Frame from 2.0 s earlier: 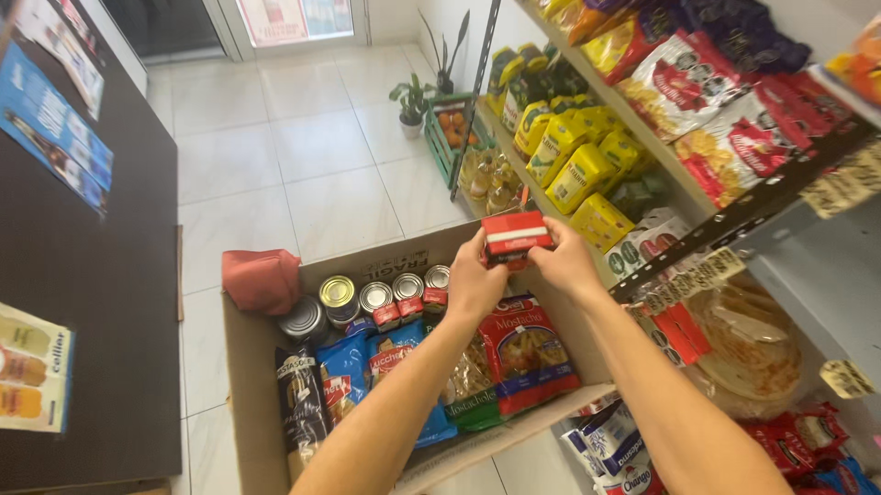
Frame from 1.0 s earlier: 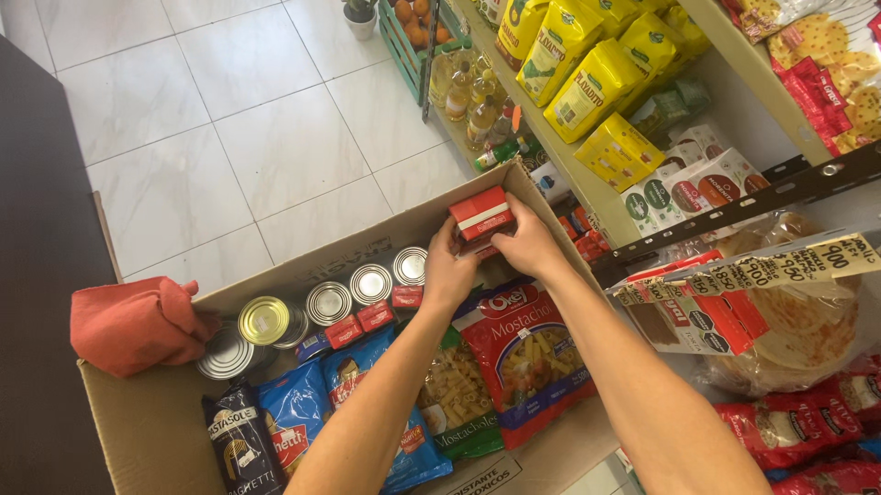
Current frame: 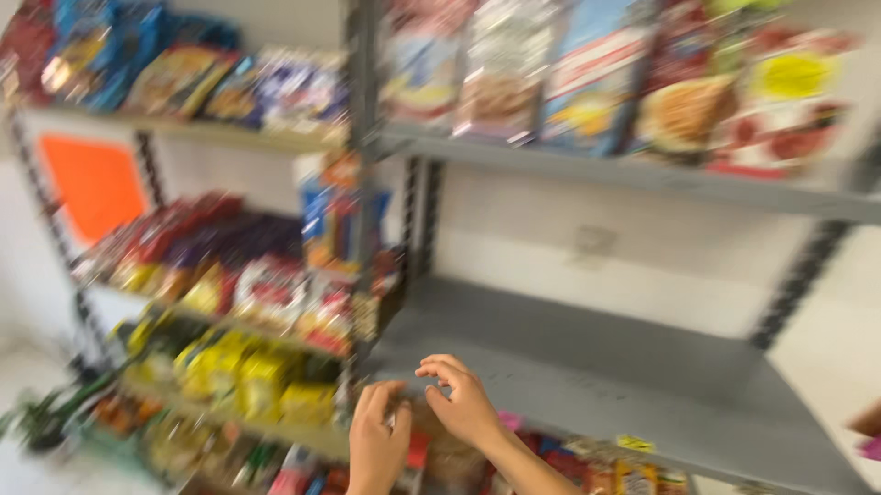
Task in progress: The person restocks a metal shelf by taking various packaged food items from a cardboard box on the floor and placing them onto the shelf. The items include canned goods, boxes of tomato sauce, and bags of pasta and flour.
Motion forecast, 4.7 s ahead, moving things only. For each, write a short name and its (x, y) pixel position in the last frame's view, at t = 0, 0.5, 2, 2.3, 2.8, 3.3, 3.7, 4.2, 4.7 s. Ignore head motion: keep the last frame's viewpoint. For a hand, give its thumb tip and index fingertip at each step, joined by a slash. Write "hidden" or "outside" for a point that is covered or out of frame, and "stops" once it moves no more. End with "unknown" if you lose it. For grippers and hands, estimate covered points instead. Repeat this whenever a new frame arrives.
red tomato sauce carton: hidden outside (830, 140) (823, 141) outside (554, 270) (236, 462) outside outside
left hand: (401, 406)/(407, 389) outside (825, 133)/(798, 94) (811, 147)/(761, 116) outside (525, 314)/(500, 251) outside/(196, 467) outside outside
right hand: (435, 389)/(416, 379) outside (833, 140)/(836, 118) (843, 147)/(851, 123) outside (575, 283)/(572, 235) (259, 483)/(264, 426) outside outside

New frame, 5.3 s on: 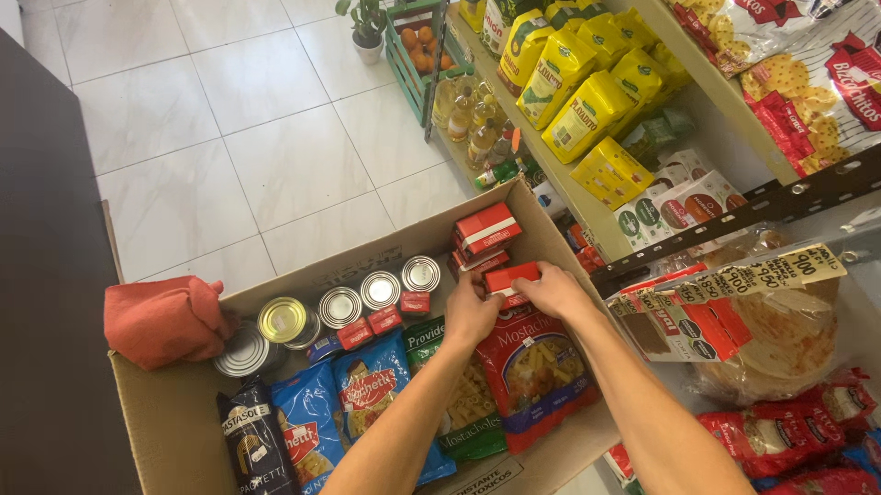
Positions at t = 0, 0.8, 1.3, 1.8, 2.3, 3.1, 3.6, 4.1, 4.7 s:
red tomato sauce carton: (512, 283) (489, 271) (495, 274) hidden hidden hidden hidden hidden hidden
left hand: (504, 298)/(484, 280) (481, 282)/(467, 266) (479, 285)/(466, 270) (852, 383)/(839, 386) unknown
right hand: (514, 281)/(532, 275) (487, 279)/(499, 256) (499, 287)/(512, 257) (830, 401)/(818, 396) unknown

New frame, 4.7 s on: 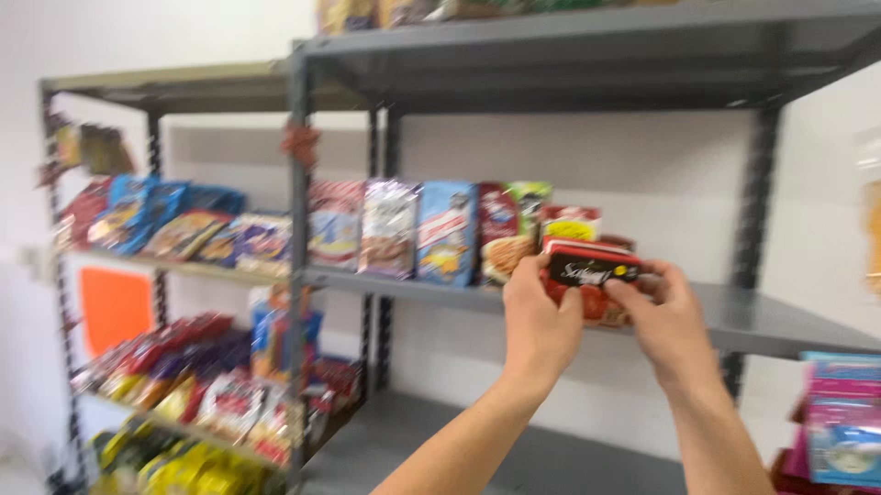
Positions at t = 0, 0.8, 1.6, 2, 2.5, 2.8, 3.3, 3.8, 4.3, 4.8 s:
red tomato sauce carton: (592, 282) outside outside outside outside stops
red tomato sauce carton: hidden hidden hidden hidden hidden hidden (646, 260) (618, 250) (616, 257) (611, 256)
left hand: (569, 294)/(550, 260) outside outside outside outside (396, 461)/(406, 438) (642, 298)/(618, 255) (615, 253)/(595, 235) (610, 262)/(580, 244) (607, 255)/(567, 240)
right hand: (602, 279)/(627, 264) outside outside outside outside (411, 461)/(414, 423) (644, 290)/(648, 265) (645, 266)/(652, 257) (633, 264)/(650, 253) (623, 265)/(637, 251)

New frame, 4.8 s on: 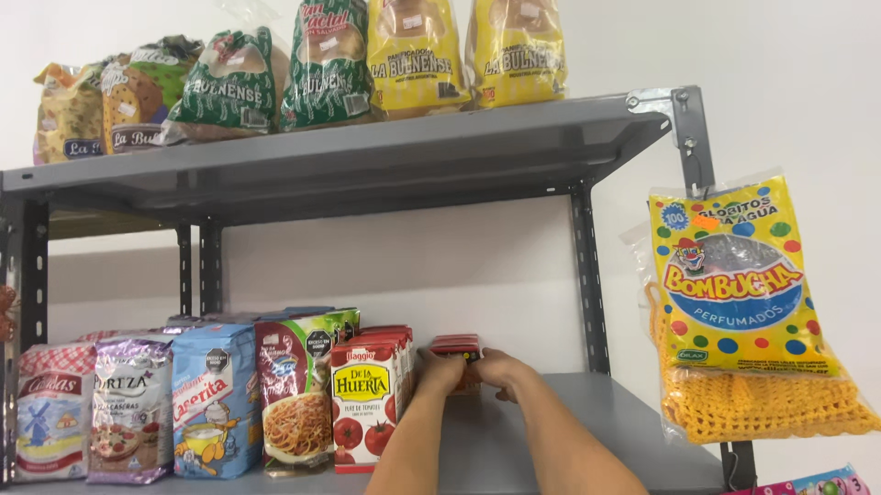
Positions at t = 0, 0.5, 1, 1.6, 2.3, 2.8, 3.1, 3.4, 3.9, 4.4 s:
red tomato sauce carton: (457, 364) (459, 369) (461, 371) (468, 390) (182, 435) outside hidden hidden outside outside
left hand: (458, 360)/(421, 347) (459, 363)/(427, 360) (437, 367)/(441, 367) (456, 384)/(452, 365) (109, 469)/(103, 394) outside unknown
right hand: (463, 378)/(483, 353) (470, 382)/(488, 351) (471, 379)/(449, 340) (473, 397)/(464, 349) (202, 427)/(254, 350) outside unknown

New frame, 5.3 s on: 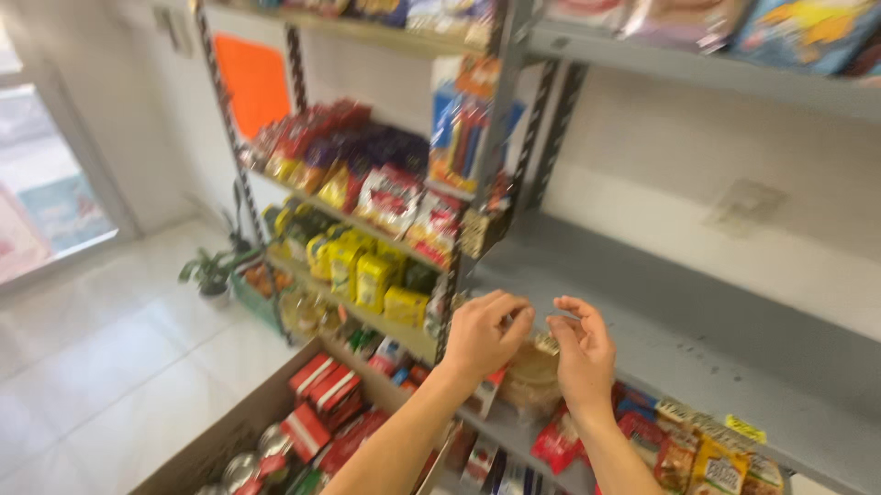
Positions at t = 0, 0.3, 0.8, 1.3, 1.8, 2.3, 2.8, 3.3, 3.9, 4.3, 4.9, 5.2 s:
De la Huerta tomato puree carton: outside outside outside outside outside (350, 357) (251, 458) outside outside outside outside outside
left hand: (526, 310)/(527, 313) (875, 270)/(878, 277) outside outside outside (331, 383)/(316, 353) (239, 469)/(231, 453) outside outside outside outside outside
right hand: (556, 319)/(559, 303) outside outside outside outside (355, 374)/(364, 322) (245, 464)/(257, 436) outside/(270, 492) outside outside outside outside

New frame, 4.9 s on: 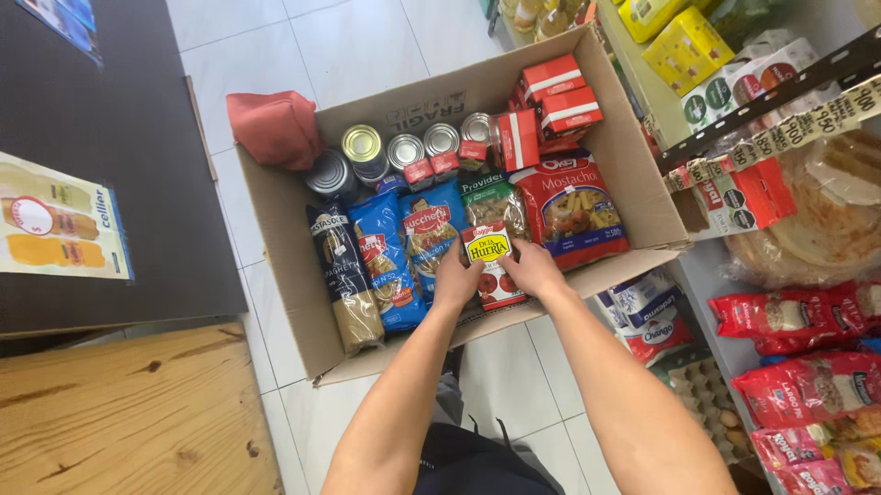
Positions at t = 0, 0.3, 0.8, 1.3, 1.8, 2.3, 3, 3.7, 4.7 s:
left hand: (488, 263)/(464, 235) (485, 266)/(471, 248) (484, 269)/(469, 249) (704, 210)/(705, 179) unknown
right hand: (498, 258)/(510, 243) (495, 265)/(508, 249) (496, 262)/(508, 247) (804, 211)/(791, 187) unknown

